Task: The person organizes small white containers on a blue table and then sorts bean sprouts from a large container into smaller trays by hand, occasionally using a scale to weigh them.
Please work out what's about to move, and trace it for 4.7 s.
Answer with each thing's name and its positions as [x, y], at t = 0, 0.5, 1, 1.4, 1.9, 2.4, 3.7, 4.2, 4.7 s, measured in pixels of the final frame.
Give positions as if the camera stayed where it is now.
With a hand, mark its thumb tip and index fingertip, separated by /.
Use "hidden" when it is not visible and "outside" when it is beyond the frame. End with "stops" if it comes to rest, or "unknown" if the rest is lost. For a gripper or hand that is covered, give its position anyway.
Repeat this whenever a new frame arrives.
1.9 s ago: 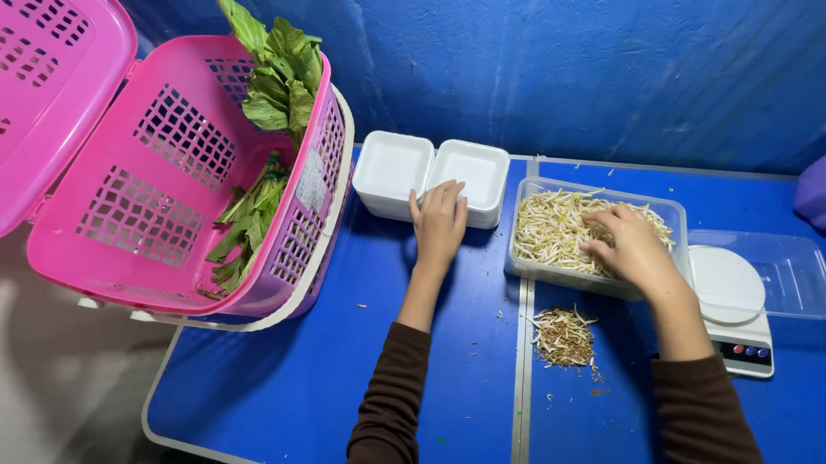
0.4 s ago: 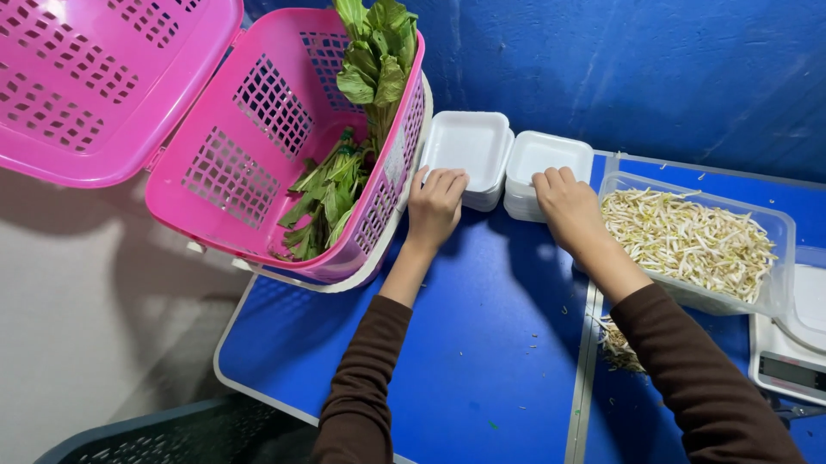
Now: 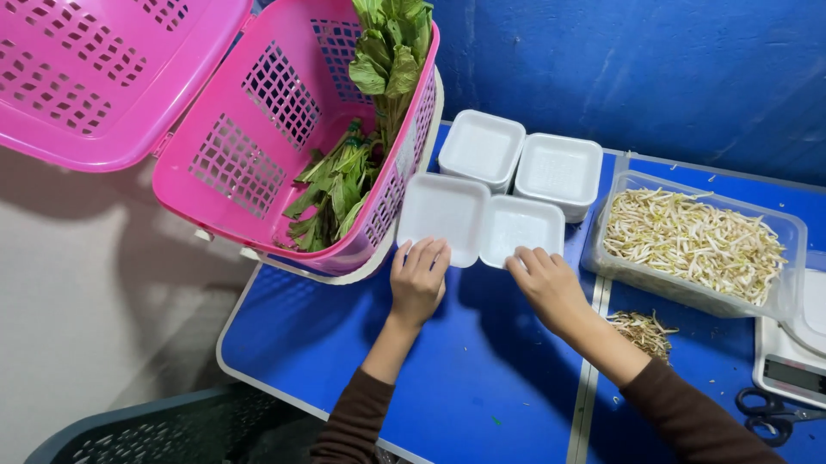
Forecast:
white foam tray: [443, 219] [453, 231] [455, 230] [478, 195] stops
white foam tray: [523, 233] [532, 249] [530, 251] [540, 211] stops
white foam tray: [481, 146] [481, 146] [481, 146] [481, 146] [485, 149] [441, 303] [448, 276] [450, 274] [451, 270]
white foam tray: [559, 169] [559, 169] [559, 169] [559, 169] [561, 171] [527, 327] [530, 294] stops
left hand: [437, 259]/[449, 249] [449, 258]/[454, 258] [466, 251]/[464, 237] [458, 192]/[475, 170] [475, 180]/[484, 180] [431, 343]/[443, 336] [435, 310]/[445, 304] [433, 309]/[448, 298] [437, 306]/[452, 293]
right hand: [531, 267]/[515, 265] [528, 282]/[520, 278] [528, 262]/[526, 249] [563, 211]/[552, 189] [558, 206]/[553, 198] [521, 367]/[515, 357] [531, 327]/[522, 325] [527, 323]/[520, 319] [520, 321]/[520, 317]

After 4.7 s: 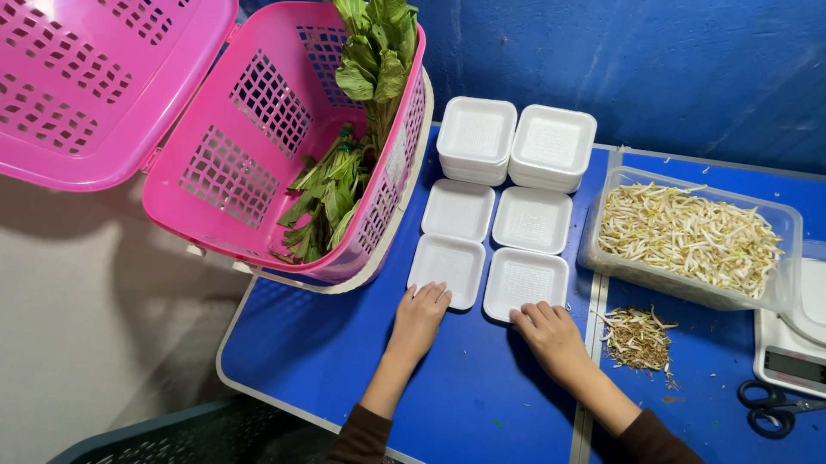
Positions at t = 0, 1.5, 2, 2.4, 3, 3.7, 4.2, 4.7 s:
white foam tray: [447, 271] [448, 257] [448, 259] [457, 256] stops
left hand: [433, 308]/[448, 294] [440, 291]/[448, 287] [447, 294]/[450, 288] [468, 201]/[467, 180] [475, 155]/[487, 147] [494, 151]/[497, 128] [656, 239]/[660, 221] [673, 195]/[688, 178]
right hand: [517, 320]/[516, 316] [520, 308]/[519, 302] [515, 311]/[516, 304] [549, 196]/[546, 183] [562, 167]/[552, 153] [569, 155]/[562, 143] [673, 251]/[664, 206] [730, 212]/[728, 201]

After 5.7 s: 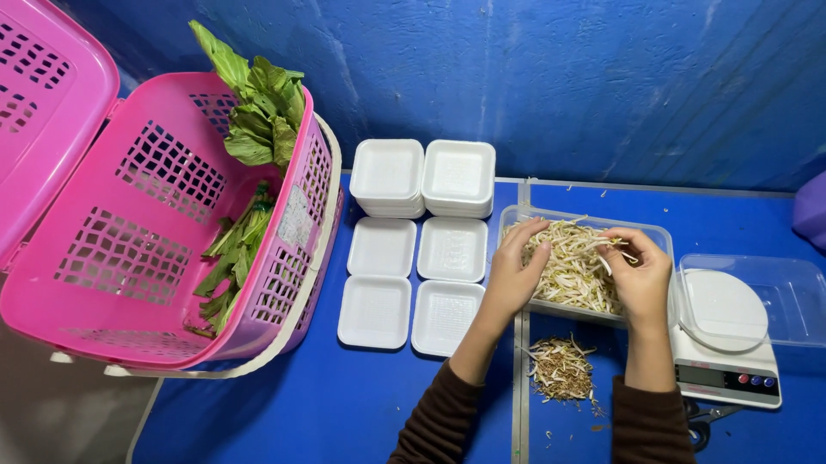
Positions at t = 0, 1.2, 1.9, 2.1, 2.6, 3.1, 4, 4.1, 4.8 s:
handful of bean sprouts: [572, 242] [558, 239] [560, 241] [559, 240] [556, 238] [549, 233] [555, 245] [555, 245] [559, 256]
left hand: [549, 243]/[550, 221] [546, 227]/[573, 217] [554, 229]/[583, 224] [553, 228]/[581, 222] [551, 227]/[578, 221] [542, 223]/[569, 209] [559, 240]/[564, 218] [563, 248]/[567, 212] [549, 232]/[562, 211]
right hand: [597, 241]/[604, 232] [586, 234]/[588, 224] [600, 235]/[597, 223] [598, 237]/[601, 227] [590, 239]/[593, 228] [605, 226]/[614, 206] [596, 229]/[588, 211] [597, 231]/[586, 212] [596, 238]/[581, 222]

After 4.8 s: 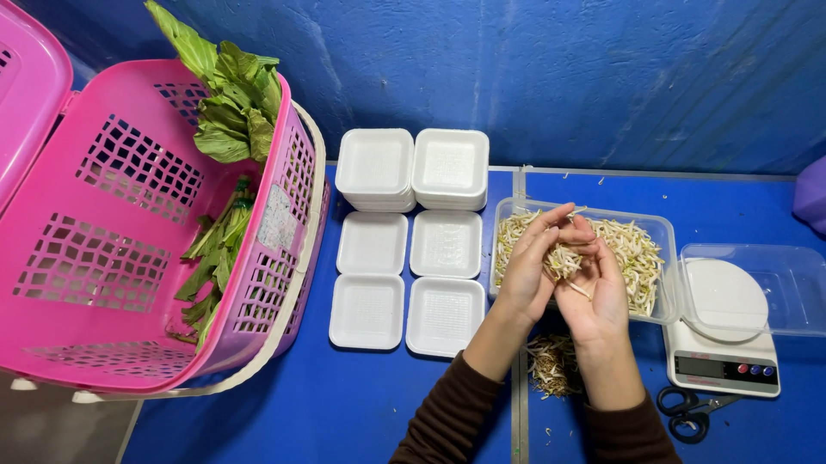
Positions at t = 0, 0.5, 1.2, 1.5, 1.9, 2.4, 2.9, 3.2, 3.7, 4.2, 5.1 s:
handful of bean sprouts: [564, 262] [570, 271] [572, 275] [573, 277] [564, 280] [672, 272] [800, 263] [720, 297] stops
left hand: [550, 230]/[563, 207] [554, 227]/[572, 201] [595, 245]/[613, 216] [534, 238]/[560, 189] [495, 231]/[498, 195] [617, 277]/[598, 229] [573, 248]/[570, 209] [508, 259]/[542, 207] [497, 263]/[528, 208] [502, 250]/[525, 206] [496, 254]/[522, 212]
right hand: [601, 238]/[584, 221] [595, 243]/[585, 230] [583, 244]/[562, 228] [585, 248]/[561, 234] [575, 250]/[556, 231] [574, 257]/[551, 241] outside/[808, 214] [820, 243]/[783, 236] [595, 272]/[587, 241] [591, 248]/[586, 233] [752, 366]/[811, 344]

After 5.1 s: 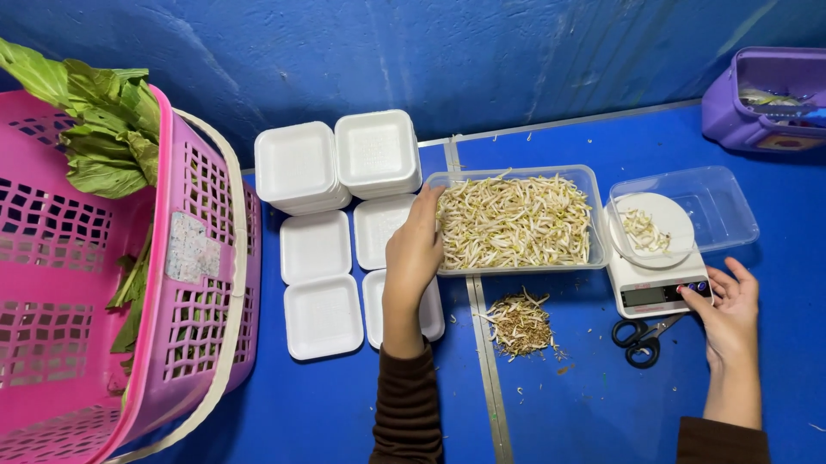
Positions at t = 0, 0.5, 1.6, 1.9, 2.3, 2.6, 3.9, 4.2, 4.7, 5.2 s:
handful of bean sprouts: hidden hidden hidden hidden hidden hidden hidden hidden [527, 201] [472, 233]
left hand: [427, 237]/[443, 189] [427, 238]/[441, 190] [430, 235]/[442, 195] [426, 237]/[440, 196] [427, 237]/[440, 195] [425, 236]/[437, 197] [442, 206]/[453, 187] [444, 202]/[457, 184] [443, 197]/[448, 172] [464, 205]/[496, 185]
right hand: [683, 291]/[729, 259] [680, 292]/[726, 261] [740, 196]/[735, 182] [743, 200]/[732, 187] [741, 199]/[740, 188] [720, 175]/[740, 145] [507, 215]/[501, 204] [516, 222]/[509, 204] [523, 203]/[521, 198] [461, 241]/[455, 227]

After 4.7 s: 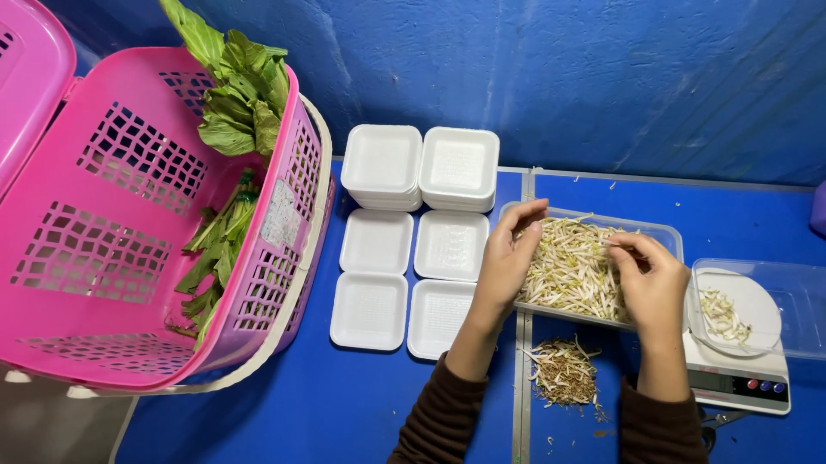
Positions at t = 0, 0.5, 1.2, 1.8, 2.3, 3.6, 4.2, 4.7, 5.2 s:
handful of bean sprouts: [612, 247] [548, 266] [571, 270] [580, 287] [587, 293] [726, 293] stops
pinch of bean sprouts: hidden hidden hidden hidden hidden hidden [605, 273] [632, 262] [554, 274]
left hand: [537, 223]/[547, 200] [547, 236]/[585, 224] [554, 244]/[582, 223] [535, 240]/[552, 205] [568, 251]/[573, 196] [522, 231]/[512, 183] [505, 222]/[512, 190] [522, 228]/[536, 207] [555, 238]/[595, 226]
right hand: [609, 248]/[609, 243] [547, 270]/[546, 255] [623, 259]/[612, 224] [601, 255]/[576, 232] [587, 245]/[555, 230] outside [603, 281]/[599, 269] [633, 256]/[640, 245] [590, 260]/[602, 242]

